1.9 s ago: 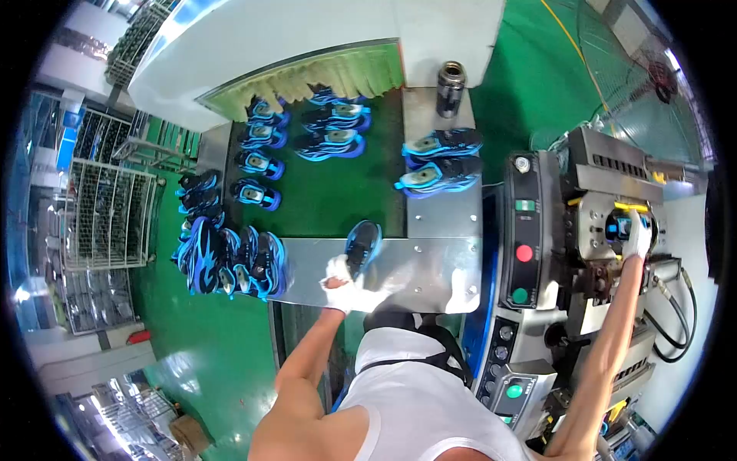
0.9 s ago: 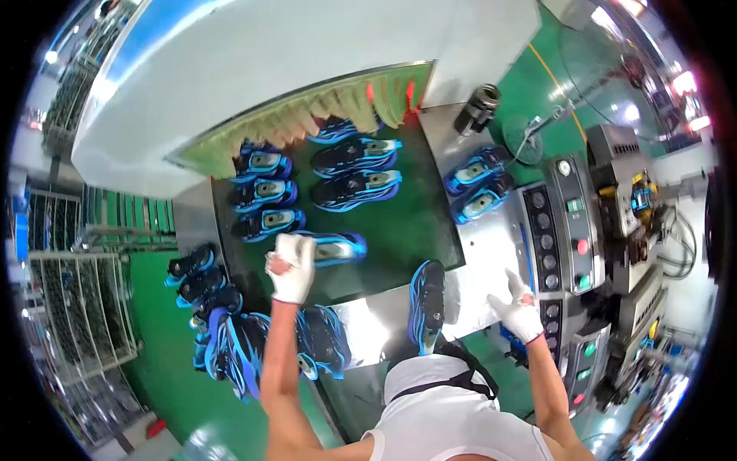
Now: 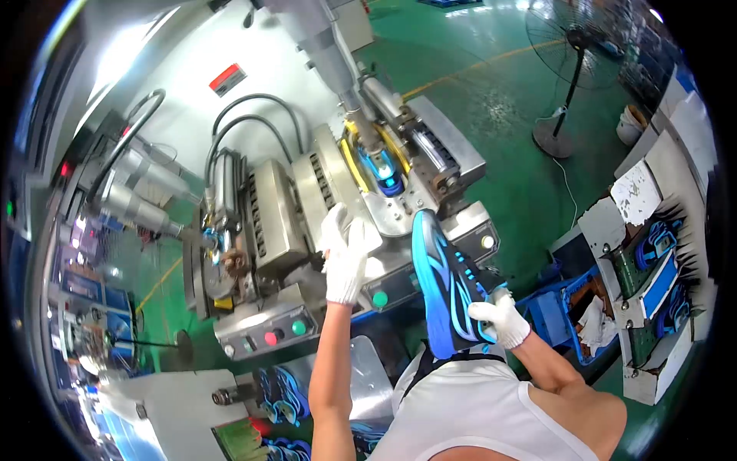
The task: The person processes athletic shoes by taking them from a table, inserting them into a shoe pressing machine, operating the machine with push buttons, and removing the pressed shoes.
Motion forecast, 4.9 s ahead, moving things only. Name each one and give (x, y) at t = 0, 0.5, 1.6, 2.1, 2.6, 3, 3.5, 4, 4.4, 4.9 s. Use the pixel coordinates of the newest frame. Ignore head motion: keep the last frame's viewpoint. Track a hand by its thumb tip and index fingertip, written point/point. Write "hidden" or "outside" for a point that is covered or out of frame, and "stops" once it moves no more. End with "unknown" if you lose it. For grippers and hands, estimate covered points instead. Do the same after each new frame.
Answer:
black and blue sneaker: (368, 438) (368, 438) (368, 438) (344, 446) (344, 428) (420, 368) (645, 280) (653, 263) (641, 270) hidden
black and blue sneaker: (451, 285) (501, 249) (386, 161) (367, 154) stops
black and blue sneaker: (381, 168) (381, 162) (352, 404) (332, 425) (340, 411) (462, 381) (666, 351) (665, 338) (672, 329) hidden
left hand: (357, 225)/(338, 208) (388, 161)/(374, 165) (367, 401)/(362, 416) (354, 452)/(338, 459) (348, 440)/(333, 439) (423, 398)/(403, 375) (631, 298)/(639, 267) (644, 286)/(648, 243) (606, 303)/(605, 267) outside
right hand: (469, 309)/(469, 299) (513, 294)/(521, 298) (378, 167)/(384, 162) (373, 352)/(346, 326) (355, 410)/(367, 406) (460, 387)/(467, 391) (656, 354)/(664, 357) (657, 341)/(671, 350) (612, 346)/(630, 316) (434, 358)/(433, 340)

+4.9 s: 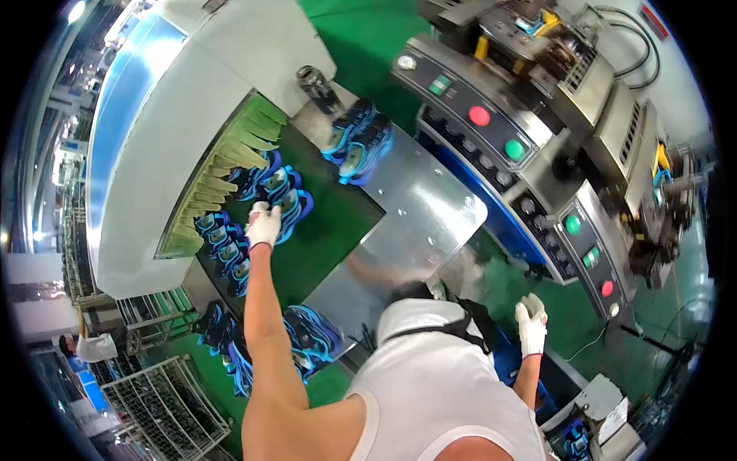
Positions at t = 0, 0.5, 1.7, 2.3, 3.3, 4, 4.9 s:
black and blue sneaker: (531, 24) (531, 24) (531, 24) (531, 24) (505, 30) (379, 230) (363, 241)
black and blue sneaker: (288, 216) (298, 215) (605, 173) (602, 163) (571, 74) (504, 39) (502, 18)
left hand: (277, 207)/(266, 206) (287, 214)/(283, 213) (540, 63)/(550, 44) (527, 46)/(534, 34) (494, 33)/(489, 4) (390, 250)/(372, 238) (232, 269)/(227, 272)
right hand: (520, 307)/(530, 296) (446, 247)/(454, 228) (624, 203)/(616, 175) (616, 189)/(608, 166) (579, 97)/(573, 96) (495, 38)/(501, 38) (487, 189)/(482, 156)

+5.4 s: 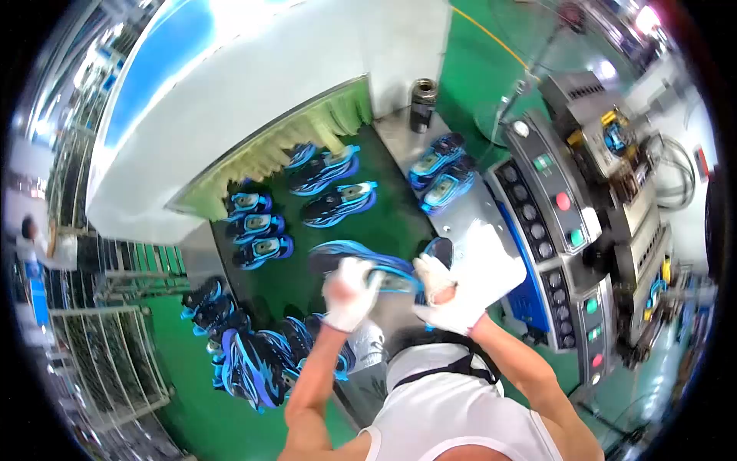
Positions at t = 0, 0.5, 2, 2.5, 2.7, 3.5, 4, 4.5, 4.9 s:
black and blue sneaker: (436, 258) (436, 258) (436, 258) (436, 258) (436, 258) (456, 268) (534, 401) outside outside
black and blue sneaker: (654, 295) (654, 295) (574, 301) (494, 266) (490, 262) (495, 284) (533, 448) outside outside
black and blue sneaker: (363, 265) (606, 344) (641, 280) (659, 279) stops
left hand: (379, 273)/(373, 269) (632, 313)/(651, 299) (553, 302)/(546, 267) (493, 287)/(473, 266) (493, 290)/(473, 270) (456, 285)/(435, 276) (524, 412)/(541, 380) outside outside
right hand: (417, 302)/(420, 265) (585, 360)/(583, 349) (643, 275)/(641, 277) (647, 284)/(658, 283) (569, 298)/(586, 280) (496, 297)/(495, 312) (525, 458)/(505, 460) outside unknown

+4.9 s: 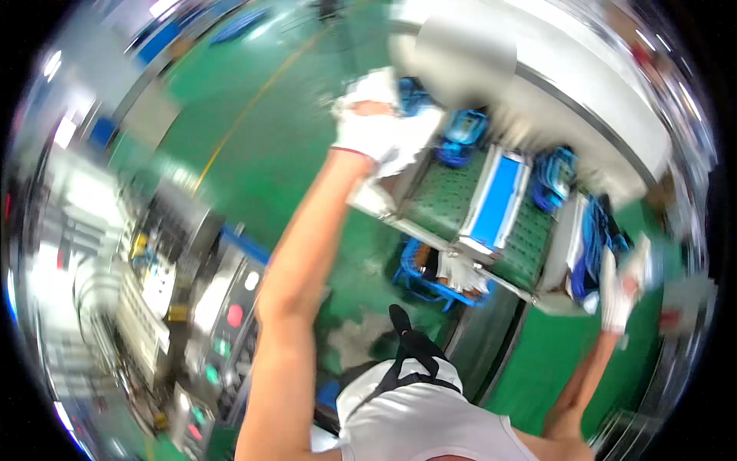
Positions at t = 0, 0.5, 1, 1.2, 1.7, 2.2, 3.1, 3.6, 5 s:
black and blue sneaker: (130, 389) (130, 389) (130, 389) (130, 389) (130, 389) (130, 389) (130, 389) (141, 375) outside
black and blue sneaker: outside outside outside outside (247, 449) (196, 389) (185, 390) (178, 383) (148, 368)
left hand: (424, 116)/(393, 81) outside outside outside outside (162, 436)/(151, 434) (149, 402)/(138, 398) (143, 371)/(135, 376) outside
right hand: (616, 252)/(643, 236) (317, 384)/(300, 365) (282, 436)/(268, 422) outside/(268, 450) outside/(231, 447) (173, 404)/(171, 400) (172, 399)/(170, 395) (167, 399)/(166, 381) (145, 380)/(148, 378)

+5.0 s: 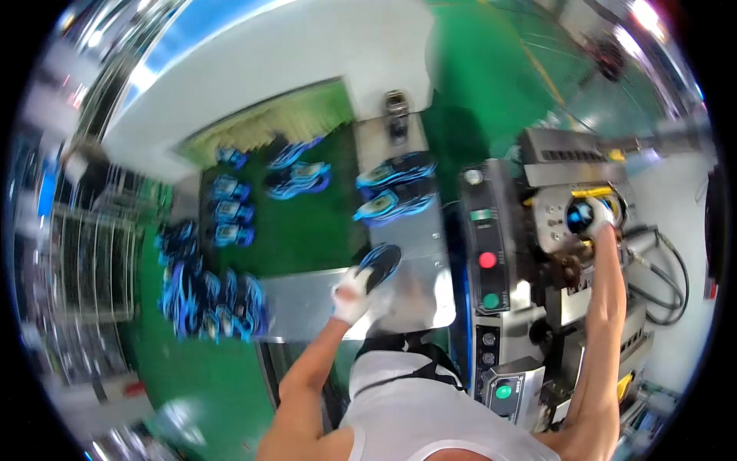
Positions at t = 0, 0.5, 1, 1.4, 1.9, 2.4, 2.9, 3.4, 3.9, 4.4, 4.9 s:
black and blue sneaker: (375, 269) (364, 272) (364, 272) (364, 272) (364, 272) (364, 272) (364, 272) (364, 272) (364, 272) (366, 268) (398, 306)
black and blue sneaker: (594, 405) (594, 405) (594, 405) (594, 405) (594, 405) (587, 388) (579, 420) (435, 352) (401, 296) (392, 289) (398, 353)
black and blue sneaker: (234, 235) (234, 235) (229, 231) (311, 247) (462, 435) outside outside (583, 381) (593, 388) stops
left hand: (372, 289)/(368, 271) (287, 255)/(275, 239) (217, 217)/(216, 218) (305, 288)/(303, 281) (527, 428)/(552, 422) (577, 393)/(592, 374) (572, 410)/(585, 389) (400, 346)/(403, 313) (388, 321)/(378, 290) (353, 302)/(345, 272) (367, 331)/(368, 302)
right hand: (588, 194)/(585, 195) (475, 302)/(509, 279) (400, 302)/(428, 283) (311, 295)/(316, 271) outside/(452, 453) outside outside (588, 379)/(586, 380) (497, 377)/(531, 370) (368, 302)/(383, 304) (390, 356)/(406, 362)

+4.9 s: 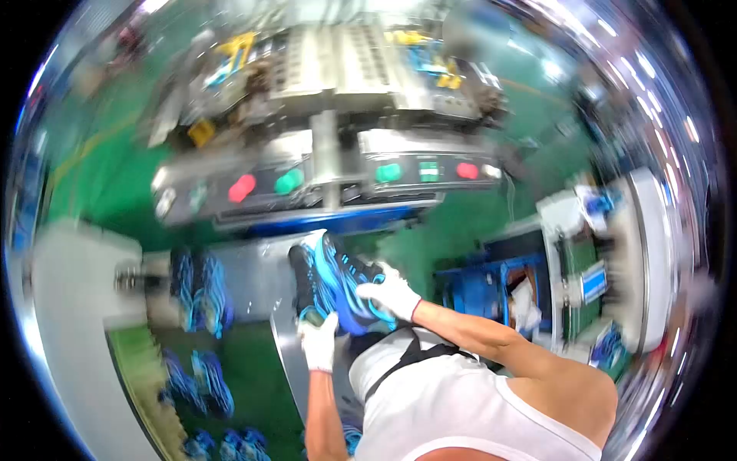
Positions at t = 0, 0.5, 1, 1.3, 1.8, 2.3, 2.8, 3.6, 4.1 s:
black and blue sneaker: (311, 282) (545, 264) (606, 243) (607, 240) (607, 240) (607, 240) (607, 240) hidden hidden
black and blue sneaker: (355, 282) (567, 298) (610, 302) (626, 282) hidden hidden hidden hidden hidden
black and blue sneaker: (212, 383) hidden hidden hidden (216, 387) (225, 381) (244, 344) (359, 145) (344, 147)
left hand: (338, 317)/(311, 314) (541, 282)/(532, 261) (611, 248)/(612, 230) (582, 259)/(587, 242) (216, 376)/(215, 380) (210, 392)/(206, 395) (271, 334)/(257, 330) (240, 136)/(226, 115) (215, 123)/(202, 102)
right hand: (359, 291)/(373, 271) (559, 311)/(564, 316) (609, 297)/(613, 308) (617, 270)/(621, 274) (426, 242)/(423, 229) (344, 285)/(339, 264) (283, 341)/(264, 321) (410, 132)/(376, 121) (390, 138)/(366, 136)

